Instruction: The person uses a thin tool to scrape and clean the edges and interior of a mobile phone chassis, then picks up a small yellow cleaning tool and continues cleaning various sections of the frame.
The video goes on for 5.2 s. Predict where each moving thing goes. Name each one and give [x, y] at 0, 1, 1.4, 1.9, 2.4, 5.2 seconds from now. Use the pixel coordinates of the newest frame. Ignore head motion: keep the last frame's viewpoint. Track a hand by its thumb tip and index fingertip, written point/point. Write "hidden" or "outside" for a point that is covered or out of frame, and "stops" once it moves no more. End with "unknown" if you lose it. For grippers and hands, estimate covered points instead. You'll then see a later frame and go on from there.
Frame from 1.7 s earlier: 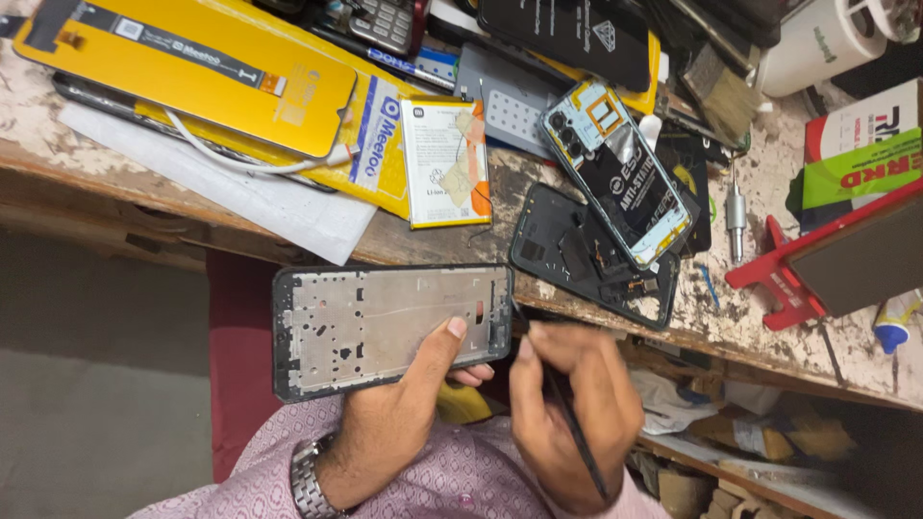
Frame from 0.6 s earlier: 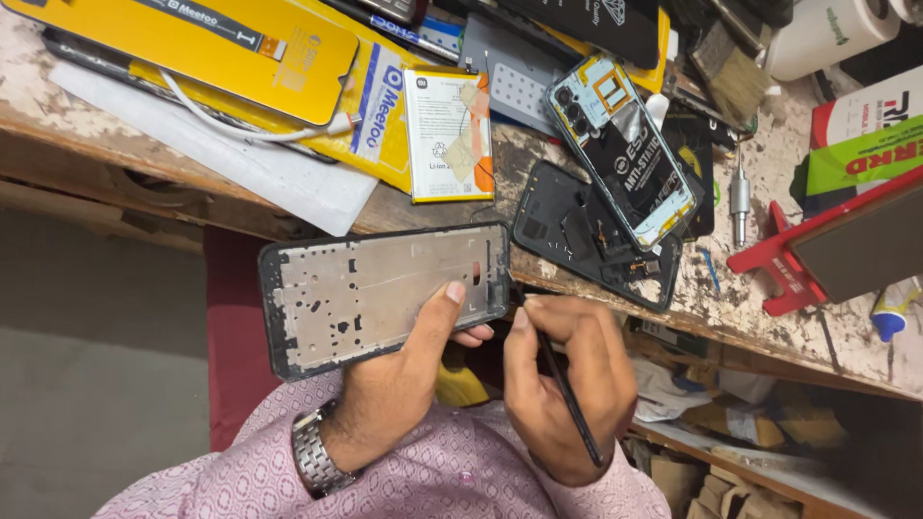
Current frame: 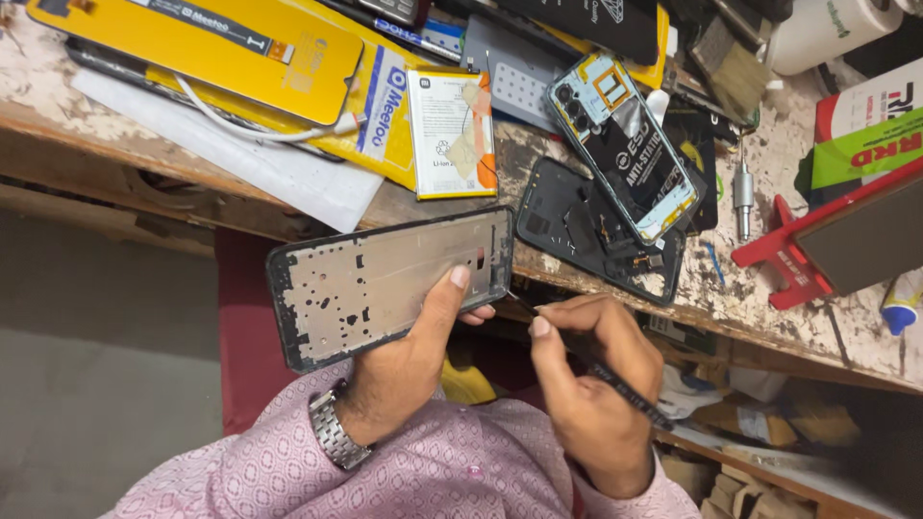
phone chassis with silver plate and black rim: [392, 285] [576, 143] [536, 110] [568, 75] [505, 149] hidden
thin black tweezer-like tool: [594, 363] [753, 389] [798, 371] [752, 234] [742, 227] [742, 227]
left hand: [458, 282]/[475, 275] [568, 166]/[610, 107] [590, 133]/[563, 110] [637, 97]/[646, 69] [540, 84]/[596, 123] outside
right hand: [543, 324]/[556, 323] [716, 339]/[737, 336] [771, 325]/[786, 318] [752, 265]/[795, 224] [811, 282]/[819, 260] unknown

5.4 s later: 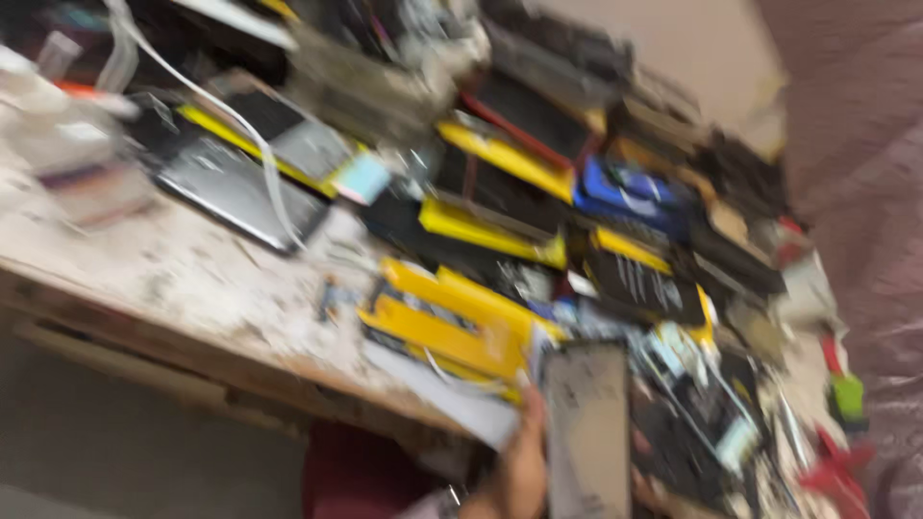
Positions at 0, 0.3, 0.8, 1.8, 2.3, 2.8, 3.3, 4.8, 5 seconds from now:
phone chassis with silver plate and black rim: [588, 432] [607, 465] [649, 495] [638, 459] [618, 434] [612, 429] [612, 427] [619, 464] [632, 476]
small yellow cleaning brush: hidden [852, 459] [715, 445] [686, 514] outside outside outside [705, 482] [703, 398]
left hand: [516, 384]/[620, 384] [537, 395]/[652, 407] [587, 416]/[673, 431] [590, 395]/[669, 408] [562, 411]/[631, 369] [552, 411]/[628, 375] [553, 406]/[633, 378] [580, 430]/[637, 420] [587, 433]/[644, 428]
right hand: [699, 72]/[712, 39] [828, 434]/[850, 394] [722, 498]/[721, 461] outside/[708, 516] outside outside outside [710, 510]/[716, 469] [713, 493]/[717, 452]

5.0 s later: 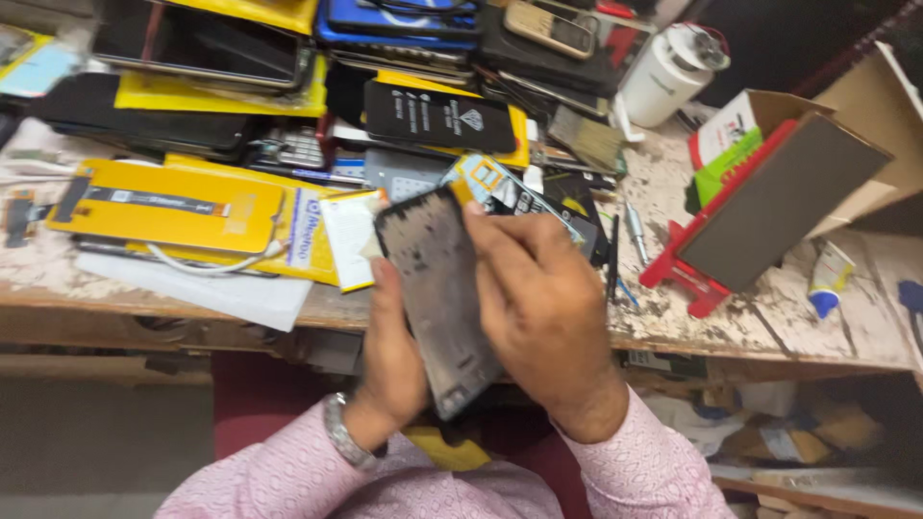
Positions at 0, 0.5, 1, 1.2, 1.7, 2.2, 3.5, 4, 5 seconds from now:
phone chassis with silver plate and black rim: [438, 303] [412, 282] [393, 275] [390, 274] [401, 270] [468, 306] [392, 253] [381, 259] [396, 264]
small yellow cleaning brush: [466, 198] [483, 374] [491, 343] [490, 343] [440, 393] [446, 256] [455, 362] [468, 348] [441, 390]
left hand: [374, 274]/[453, 251] [331, 242]/[439, 228] [304, 261]/[436, 242] [303, 265]/[429, 242] [314, 265]/[443, 247] [400, 281]/[510, 275] [306, 260]/[435, 227] [303, 267]/[429, 228] [305, 279]/[431, 242]
right hand: [496, 295]/[482, 252] [517, 385]/[490, 350] [500, 403]/[483, 371] [501, 405]/[482, 381] [461, 425]/[444, 396] [473, 339]/[464, 310] [485, 411]/[462, 376] [483, 404]/[466, 370] [474, 427]/[443, 398]

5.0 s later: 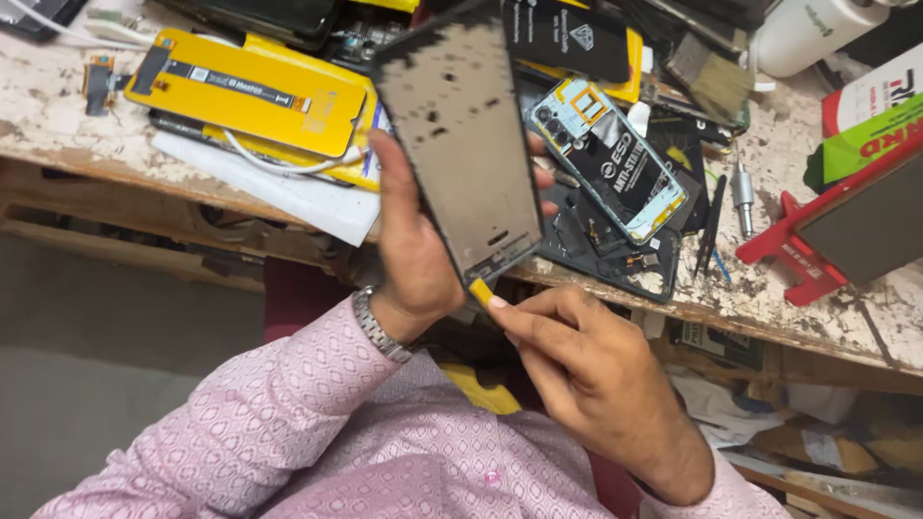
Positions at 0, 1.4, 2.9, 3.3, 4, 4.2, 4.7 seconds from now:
phone chassis with silver plate and black rim: [461, 144] [449, 145] [474, 142] [476, 140] [476, 138] [483, 151] [499, 154]
small yellow cleaning brush: [486, 296] [508, 270] [544, 252] [531, 260] [572, 272] [626, 233] [525, 292]
left hand: [358, 140]/[504, 126] [352, 145]/[497, 126] [384, 139]/[512, 122] [391, 113]/[507, 110] [393, 97]/[519, 111] [401, 98]/[519, 106] [413, 97]/[532, 113]
right hand: [515, 342]/[489, 302] [536, 325]/[523, 281] [567, 317]/[560, 266] [554, 315]/[537, 266] [579, 302]/[557, 260] [618, 277]/[600, 237] [566, 341]/[532, 296]

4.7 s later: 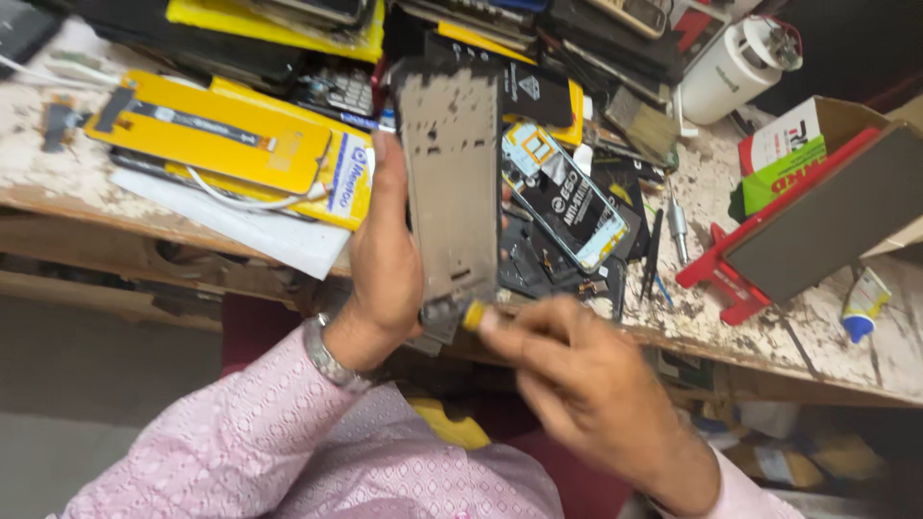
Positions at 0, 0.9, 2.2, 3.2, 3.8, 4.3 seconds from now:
phone chassis with silver plate and black rim: [450, 190] [427, 182] [486, 250] [481, 251] [466, 254] [470, 265]
small yellow cleaning brush: [480, 319] [456, 338] [485, 203] [556, 171] [611, 187] [563, 186]
left hand: [367, 140]/[480, 153] [344, 146]/[471, 154] [440, 183]/[531, 206] [422, 177]/[522, 211] [406, 168]/[520, 207] [423, 195]/[508, 229]
right hand: [520, 364]/[486, 323] [516, 365]/[483, 322] [519, 260]/[493, 203] [559, 244]/[555, 190] [614, 234]/[616, 185] [571, 235]/[563, 184]

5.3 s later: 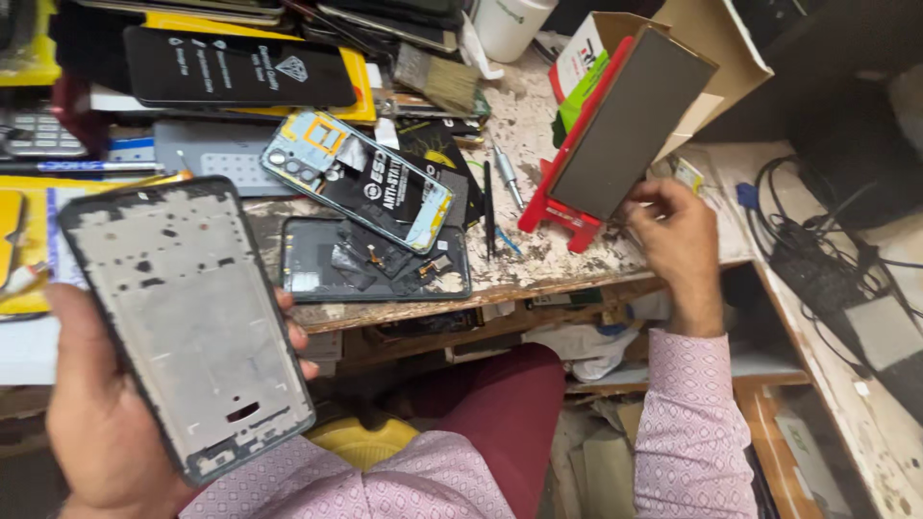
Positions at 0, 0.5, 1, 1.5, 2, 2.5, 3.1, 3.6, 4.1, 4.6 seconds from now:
phone chassis with silver plate and black rim: [190, 329] [184, 340] [222, 413] [228, 454] [232, 449] [233, 451] [222, 455] [231, 451] [230, 450] [232, 442]
thin black tweezer-like tool: [489, 211] [489, 211] [489, 211] [410, 285] [350, 354] [342, 357] [334, 358] [339, 348] [336, 362] [334, 352]
left hand: [40, 296]/[240, 259] [36, 316]/[225, 263] [99, 380]/[254, 331] [120, 417]/[265, 380] [138, 411]/[279, 395] [142, 411]/[283, 397] [131, 417]/[254, 381] [143, 414]/[276, 393] [142, 416]/[268, 386] [148, 412]/[278, 391]
right hand: [636, 210]/[636, 198] [578, 208]/[589, 195] [491, 215]/[501, 188] [409, 286]/[410, 264] [305, 339]/[311, 330] [301, 341]/[307, 332] [291, 342]/[296, 336] [299, 337]/[302, 331] [290, 342]/[295, 337] [290, 339]/[292, 334]

